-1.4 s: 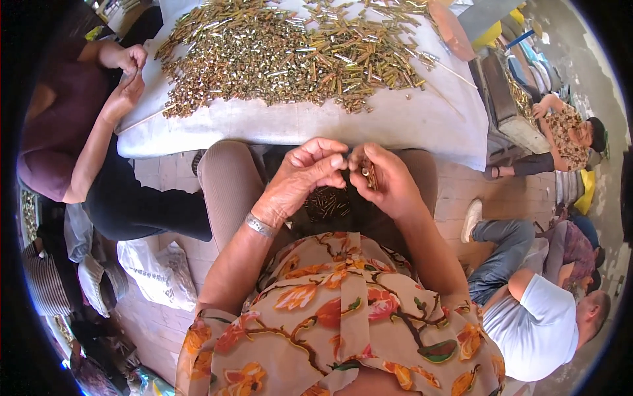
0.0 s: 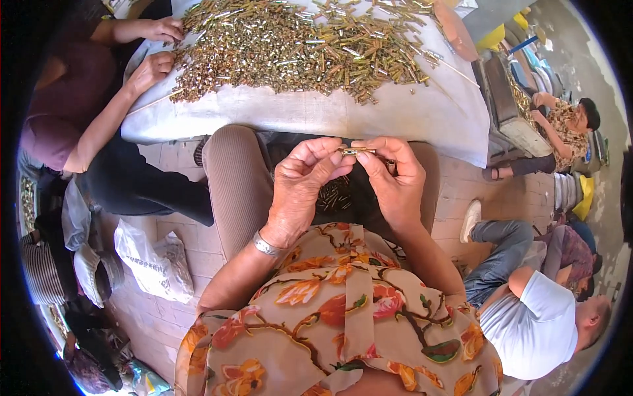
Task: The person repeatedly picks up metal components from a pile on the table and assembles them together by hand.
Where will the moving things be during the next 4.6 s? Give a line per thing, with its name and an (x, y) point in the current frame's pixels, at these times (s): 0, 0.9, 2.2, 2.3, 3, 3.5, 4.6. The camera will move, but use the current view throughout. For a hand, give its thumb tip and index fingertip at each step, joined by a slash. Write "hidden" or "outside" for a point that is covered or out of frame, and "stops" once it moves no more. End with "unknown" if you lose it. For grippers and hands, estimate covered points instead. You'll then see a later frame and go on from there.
bunch of brass tube fittings: (391, 166) (388, 170) (390, 142) (399, 97) (399, 127) (399, 157) (394, 169)
brass tube fitting: hidden hidden hidden hidden (380, 111) (367, 139) (363, 154)
small metal nut: hidden hidden hidden hidden hidden (341, 138) (349, 157)
left hand: (335, 156)/(339, 144) (335, 158)/(331, 139) (330, 124)/(334, 118) (319, 106)/(317, 94) (326, 98)/(328, 92) (334, 139)/(339, 133) (341, 166)/(343, 150)
right hand: (365, 156)/(368, 146) (362, 158)/(360, 147) (386, 112)/(377, 120) (379, 88)/(373, 89) (383, 109)/(374, 102) (371, 143)/(374, 133) (373, 155)/(375, 146)

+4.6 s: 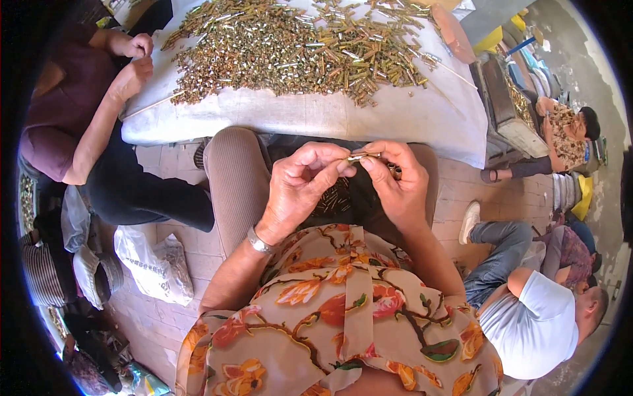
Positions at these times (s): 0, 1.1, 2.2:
bunch of brass tube fittings: (394, 170) (358, 161) hidden
left hand: (341, 168)/(343, 152) (332, 156)/(330, 135) (346, 122)/(347, 111)
right hand: (372, 157)/(375, 148) (388, 129)/(348, 135) (391, 143)/(377, 142)

